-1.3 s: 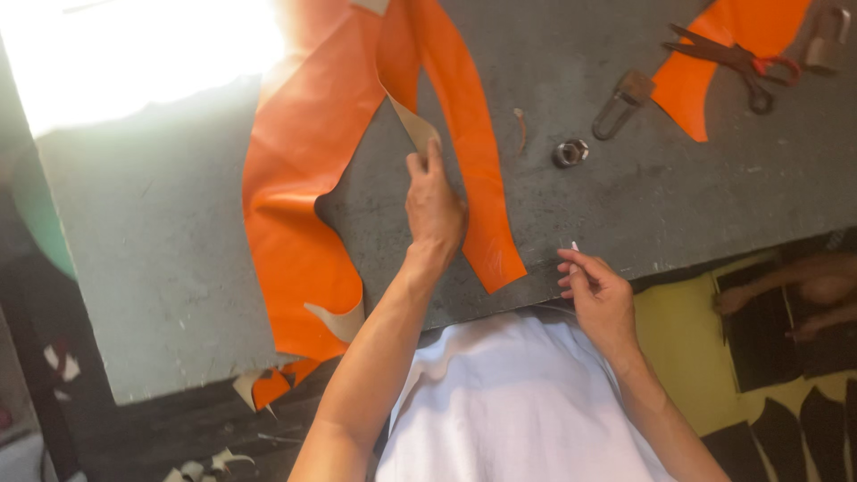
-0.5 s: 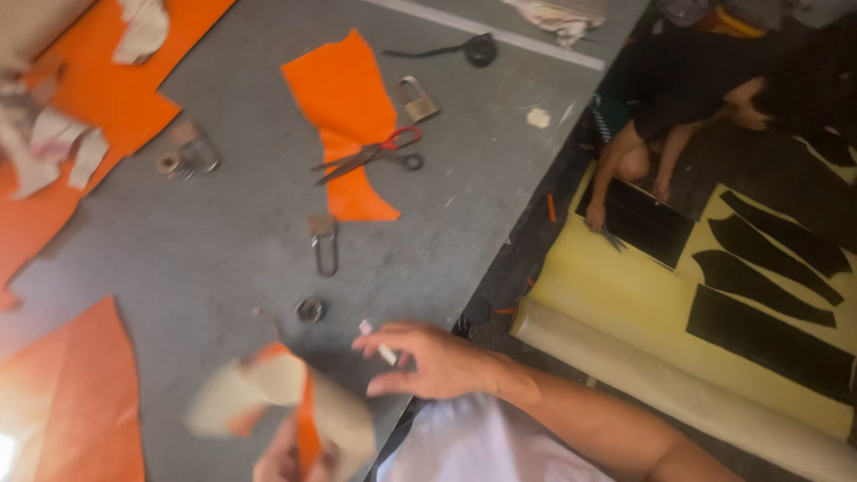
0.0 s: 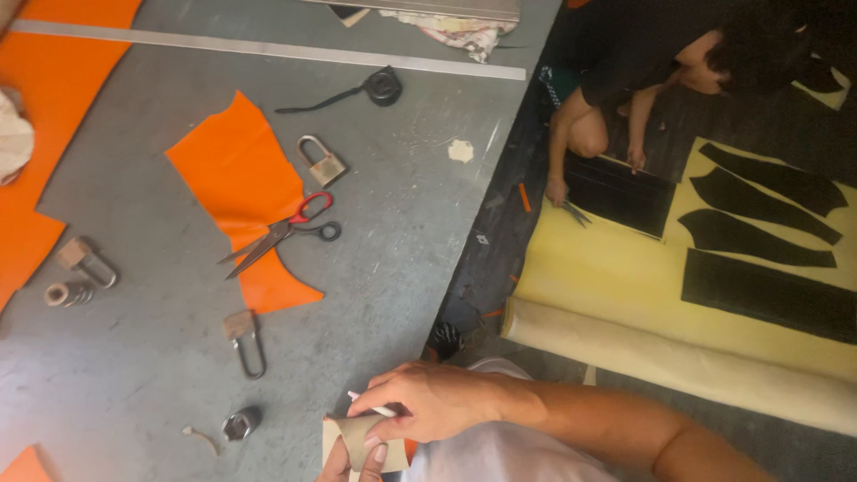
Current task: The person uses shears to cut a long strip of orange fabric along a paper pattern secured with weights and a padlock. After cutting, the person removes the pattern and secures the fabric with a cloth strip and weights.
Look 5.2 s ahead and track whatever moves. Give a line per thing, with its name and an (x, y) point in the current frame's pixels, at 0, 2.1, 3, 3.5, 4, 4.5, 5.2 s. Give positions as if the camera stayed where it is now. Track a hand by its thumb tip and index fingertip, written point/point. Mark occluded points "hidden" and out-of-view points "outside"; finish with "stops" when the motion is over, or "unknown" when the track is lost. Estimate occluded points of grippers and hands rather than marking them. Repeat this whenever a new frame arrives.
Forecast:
narrow orange fabric scrap: (362, 445) (696, 63) hidden hidden hidden hidden hidden
long curved orange fabric piece: (24, 467) (24, 467) (24, 467) (24, 467) (24, 467) outside outside
white marking pencil: (371, 404) hidden (544, 263) (446, 341) outside hidden hidden
left hand: (375, 444)/(370, 415) (376, 359)/(378, 350) (356, 402)/(359, 400) (269, 457)/(273, 443) outside outside outside
right hand: (376, 439)/(356, 417) (797, 25)/(816, 32) (538, 285)/(534, 263) (451, 347)/(444, 330) outside/(214, 467) outside outside

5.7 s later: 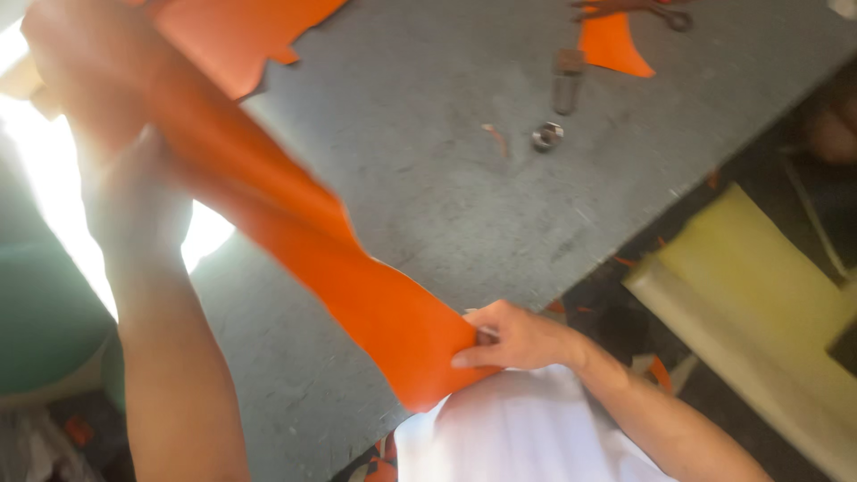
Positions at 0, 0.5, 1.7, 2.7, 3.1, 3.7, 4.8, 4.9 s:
long curved orange fabric piece: (274, 214) (358, 244) (359, 195) stops
white marking pencil: hidden hidden outside (465, 62) stops
long curved newspaper pattern: outside outside outside outside outside outside (463, 115) (462, 171)
left hand: (154, 125)/(117, 62) (270, 199)/(213, 188) (306, 156)/(271, 143) (315, 181)/(282, 167) (316, 181)/(284, 169) (312, 181)/(281, 171) (369, 205)/(363, 205) (411, 207)/(416, 198)
right hand: (459, 364)/(449, 350) (500, 236)/(508, 216) outside outside outside outside (451, 159)/(423, 137) (460, 193)/(430, 173)

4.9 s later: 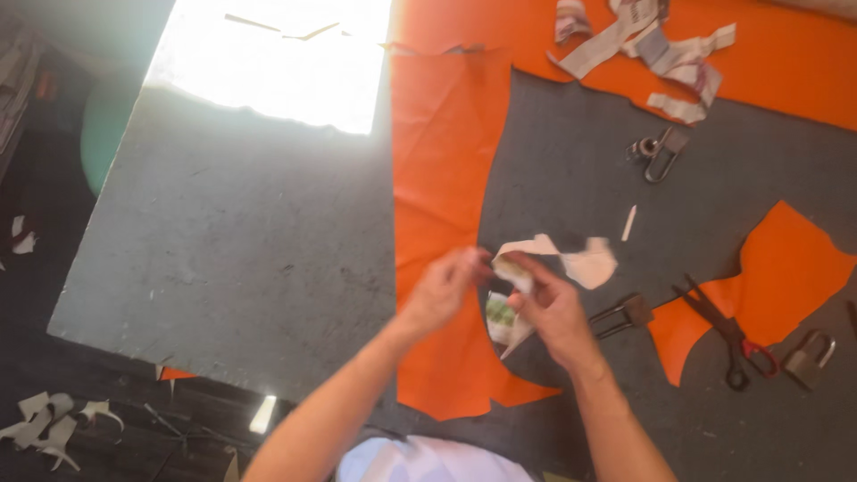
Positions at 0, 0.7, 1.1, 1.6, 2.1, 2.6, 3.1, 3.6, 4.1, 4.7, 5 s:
long curved newspaper pattern: (525, 272) (440, 298) (452, 273) (448, 242) (464, 237) (459, 229) (454, 228) stops
left hand: (469, 256)/(479, 254) (431, 255)/(436, 254) (441, 207)/(450, 181) (450, 177)/(431, 181) (476, 235)/(473, 211) (462, 313)/(462, 247) (461, 321)/(457, 248) (460, 322)/(457, 249) (461, 325)/(458, 245) stops
right hand: (514, 299)/(513, 255) (463, 366)/(480, 319) (480, 359)/(486, 343) (485, 363)/(489, 364) (487, 358)/(512, 364) (507, 358)/(523, 357) (511, 356)/(522, 359) (512, 361)/(522, 369) (513, 359)/(522, 367) (512, 358)/(521, 366) (536, 352)/(542, 350)

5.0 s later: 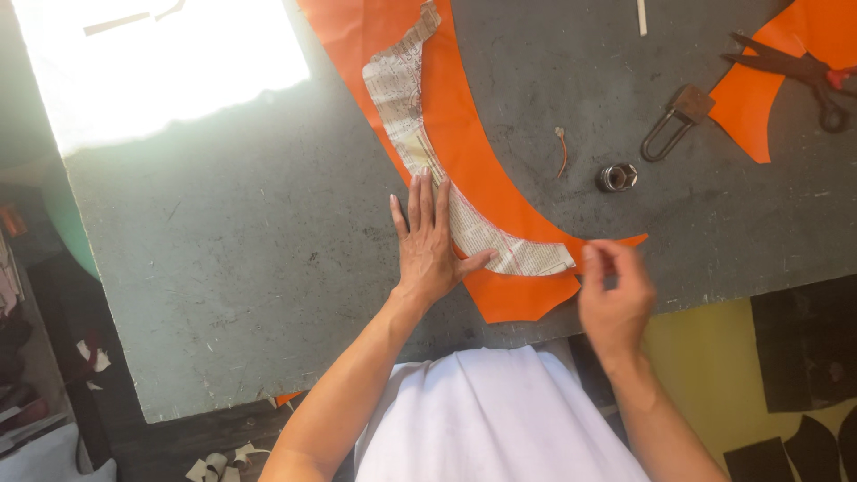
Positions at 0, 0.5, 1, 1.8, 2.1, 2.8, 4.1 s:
right hand: (590, 250)/(595, 244) (496, 315)/(506, 262) (507, 321)/(520, 268) (517, 319)/(522, 274) stops

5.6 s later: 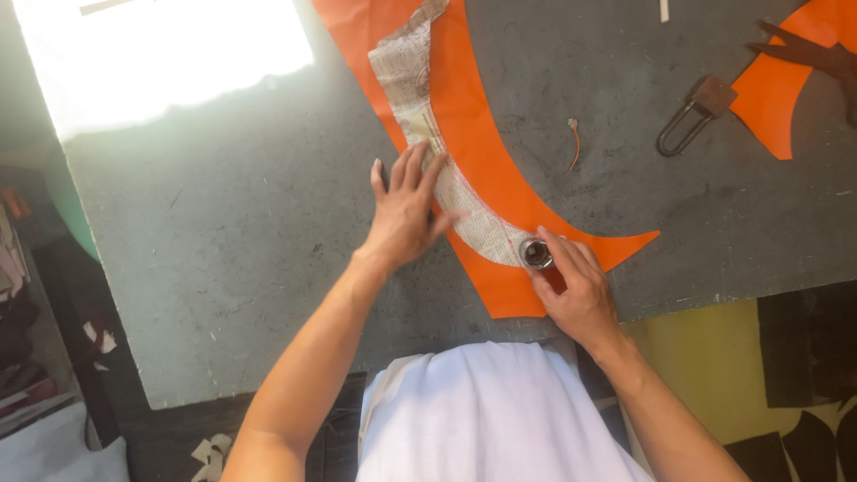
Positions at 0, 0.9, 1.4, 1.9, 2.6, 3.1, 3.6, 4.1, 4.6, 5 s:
wide chrome hex socket: (536, 253) (495, 288) stops
dark long-shackle padlock: (696, 114) (696, 114) (692, 121) (533, 158) (411, 230) stops
tall chrome socket: hidden hidden outside outside outside outside outside outside (442, 25) (351, 42)
left hand: (461, 217)/(441, 152) (455, 228)/(425, 133) (456, 232)/(412, 128) (451, 234)/(409, 126) (384, 140)/(378, 106) (402, 133)/(363, 71) (400, 142)/(353, 63) (401, 146)/(357, 65) (377, 142)/(360, 51) (380, 135)/(323, 20)
right hand: (534, 271)/(543, 229) (621, 218)/(631, 182) (733, 132)/(693, 89) (534, 190)/(525, 144) (424, 141)/(396, 100) (392, 82)/(374, 49) (384, 59)/(368, 13) outside (449, 44)/outside (360, 70)/(317, 8)

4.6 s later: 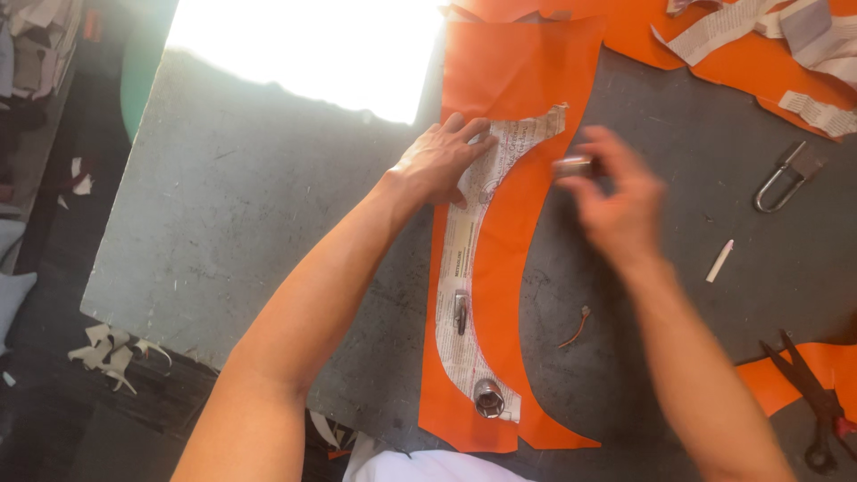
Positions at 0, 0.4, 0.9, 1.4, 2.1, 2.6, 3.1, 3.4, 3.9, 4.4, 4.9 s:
tall chrome socket: (576, 167) (500, 132) (490, 138) stops
shiny long-shackle padlock: (789, 177) (789, 177) (789, 177) (789, 177) (789, 177) (789, 177) (789, 177) (821, 160) (577, 114) (539, 111) (554, 127)
left hand: (456, 209)/(492, 136) (467, 208)/(487, 101) (543, 191)/(545, 140) (550, 172)/(551, 134) (546, 122)/(555, 113) (544, 114)/(544, 110) (539, 117)/(548, 107) (545, 111)/(552, 107) (552, 107)/(558, 108) (552, 99)/(564, 100) (535, 113)/(555, 115)
right hand: (570, 182)/(593, 137) (494, 157)/(503, 99) (546, 126)/(565, 89) (570, 91)/(577, 66) (565, 75)/(574, 45) (635, 82)/(648, 55) (818, 194)/(794, 157) (809, 193)/(843, 163) (550, 141)/(585, 110) (516, 129)/(550, 100) (551, 176)/(594, 132)

